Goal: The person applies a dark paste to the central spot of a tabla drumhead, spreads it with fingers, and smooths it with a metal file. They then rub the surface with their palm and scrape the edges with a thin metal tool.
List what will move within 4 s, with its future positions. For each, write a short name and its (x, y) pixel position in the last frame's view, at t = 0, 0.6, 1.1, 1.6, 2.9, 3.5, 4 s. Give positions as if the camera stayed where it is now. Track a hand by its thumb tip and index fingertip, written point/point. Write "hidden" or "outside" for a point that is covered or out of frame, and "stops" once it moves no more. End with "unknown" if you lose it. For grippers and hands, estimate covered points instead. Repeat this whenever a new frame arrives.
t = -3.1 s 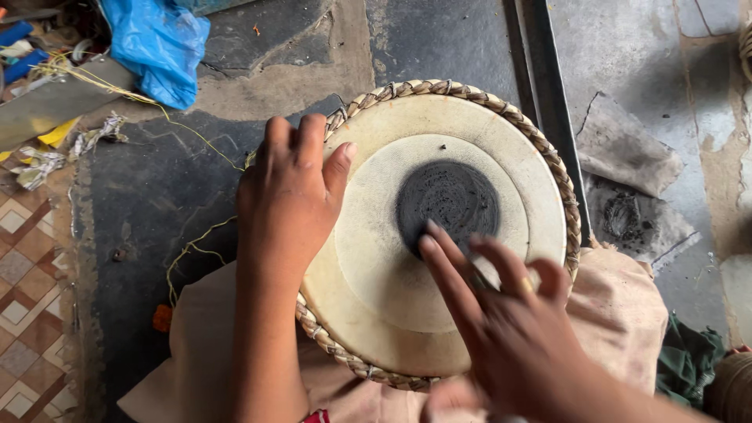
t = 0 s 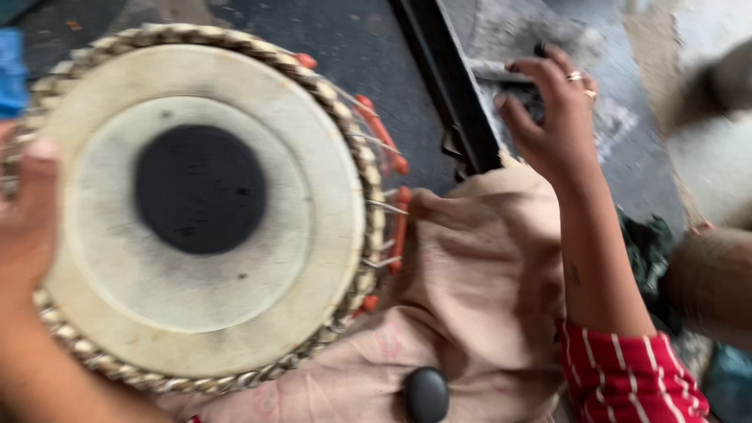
tabla drum: hidden (218, 209) (213, 218) (213, 211) (254, 197) (246, 189) (222, 177)
right hand: (501, 110)/(513, 78) (518, 63)/(534, 29) (509, 73)/(521, 55) (463, 118)/(472, 96) (466, 103)/(473, 86) (516, 113)/(521, 97) (553, 186)/(583, 165)

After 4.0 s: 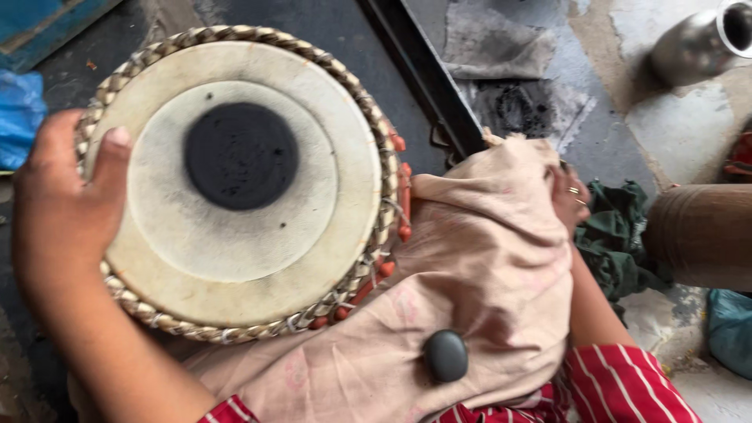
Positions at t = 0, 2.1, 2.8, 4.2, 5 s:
tabla drum: (235, 183) (190, 244) (217, 257) (229, 175) (229, 175)
thin flexible metal scraper strip: hidden hidden hidden (580, 186) (500, 126)
left hand: (124, 134)/(84, 119) (107, 185)/(82, 168) (102, 193)/(76, 173) (472, 238)/(469, 222) (438, 226)/(440, 205)
right hand: (534, 175)/(558, 154) (509, 126)/(507, 103) (448, 72)/(442, 65) (653, 288)/(613, 272) (549, 356)/(490, 315)

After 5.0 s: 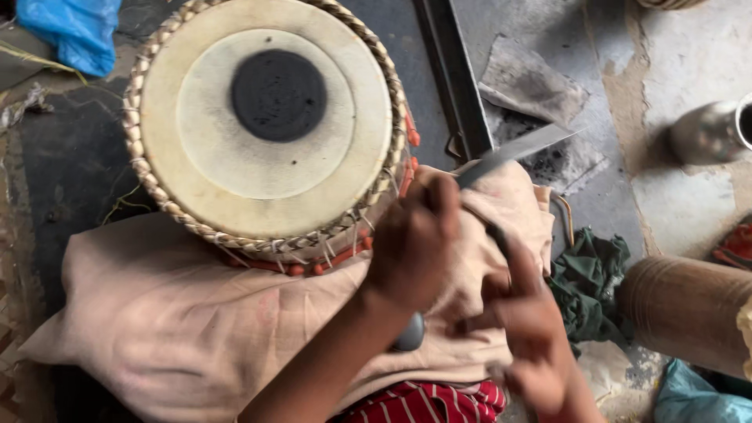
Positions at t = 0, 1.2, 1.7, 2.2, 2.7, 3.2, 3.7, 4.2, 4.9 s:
thin flexible metal scraper strip: (511, 153) (508, 272) (412, 168) (469, 174) (480, 240) (404, 273) (400, 217) (327, 54) (348, 96)
left hand: (432, 227)/(439, 208) (386, 250)/(393, 264) (363, 243)/(343, 207) (428, 258)/(392, 208) (437, 304)/(438, 267) (369, 338)/(361, 306) (378, 254)/(362, 204) (252, 98)/(259, 69) (261, 127)/(293, 85)
right hand: (492, 360)/(453, 317) (483, 245)/(473, 229) (465, 221)/(437, 220) (459, 225)/(448, 226) (554, 146)/(551, 149) (563, 129)/(554, 138) (461, 190)/(456, 175) (421, 93)/(397, 68) (437, 141)/(408, 116)

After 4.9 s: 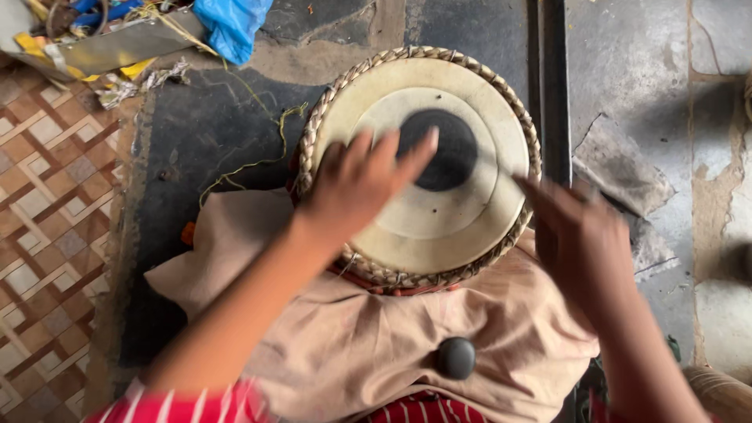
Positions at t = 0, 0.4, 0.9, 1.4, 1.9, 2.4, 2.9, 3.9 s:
thin flexible metal scraper strip: (470, 150) (465, 212) (462, 196) (461, 156) (450, 128) (463, 123) (462, 132) (461, 163)
left hand: (384, 156)/(429, 131) (374, 234)/(414, 203) (385, 225)/(414, 187) (388, 182)/(411, 145) (382, 153)/(402, 115) (404, 143)/(429, 103) (395, 149)/(412, 115) (385, 174)/(407, 141)
right hand: (537, 209)/(516, 180) (536, 250)/(515, 224) (539, 239)/(508, 212) (530, 206)/(504, 178) (516, 185)/(493, 157) (534, 182)/(512, 158) (534, 192)/(509, 163) (536, 212)/(507, 179)

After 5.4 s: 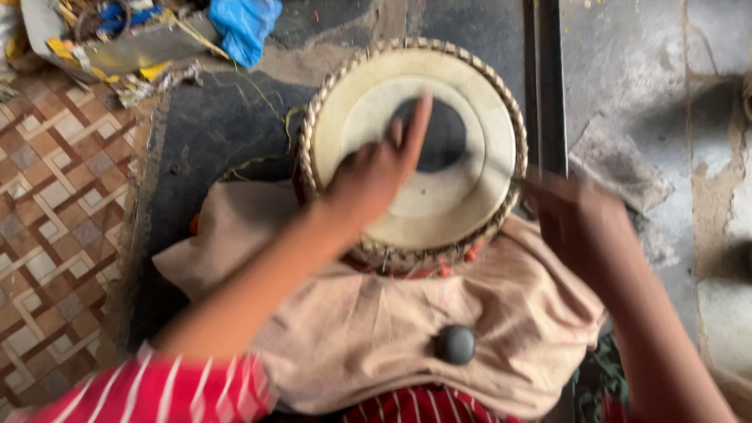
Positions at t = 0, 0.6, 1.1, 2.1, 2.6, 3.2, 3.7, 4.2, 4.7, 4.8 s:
thin flexible metal scraper strip: (468, 157) (462, 92) (456, 87) (667, 194) (676, 246) (634, 263) (577, 231) (566, 217) (520, 232) (527, 228)
left hand: (386, 154)/(414, 95) (400, 105)/(419, 36) (397, 94)/(407, 39) (543, 276)/(537, 282) (537, 303)/(540, 295) (531, 328)/(529, 324) (506, 299)/(496, 304) (502, 285)/(494, 290) (477, 301)/(474, 304) (483, 292)/(481, 296)
right hand: (533, 191)/(512, 175) (543, 160)/(520, 135) (539, 146)/(514, 122) (541, 302)/(542, 284) (564, 299)/(564, 302) (634, 279)/(629, 280) (608, 246)/(613, 240) (599, 204)/(613, 208) (614, 183)/(634, 176) (624, 189)/(637, 187)

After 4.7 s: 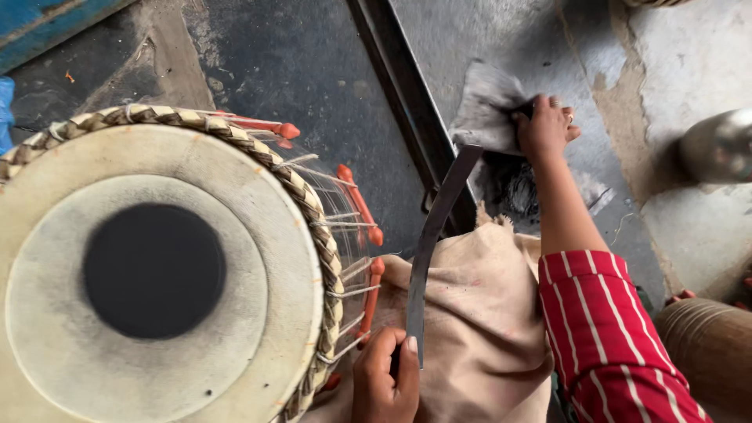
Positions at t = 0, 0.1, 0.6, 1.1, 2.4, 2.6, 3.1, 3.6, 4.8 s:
tabla drum: (139, 291) (139, 291) (139, 291) (139, 291) (198, 357) (200, 349) (199, 356) (204, 342) (211, 325)
thin flexible metal scraper strip: (430, 235) (434, 231) hidden hidden (526, 226) stops
stained gray and blue rag: (496, 108) (501, 115) (530, 174) stops
left hand: (411, 341)/(410, 345) (412, 332)/(411, 338) (504, 191)/(496, 191) (190, 296)/(157, 283) (99, 351)/outside (94, 336)/outside (97, 345)/outside (88, 340)/outside (89, 322)/outside
right hand: (517, 123)/(533, 107) (528, 126)/(540, 120) (553, 331)/(559, 316) (446, 293)/(444, 285) outside/(300, 398) outside/(298, 356) outside/(268, 347) outside/(265, 332) outside/(310, 318)

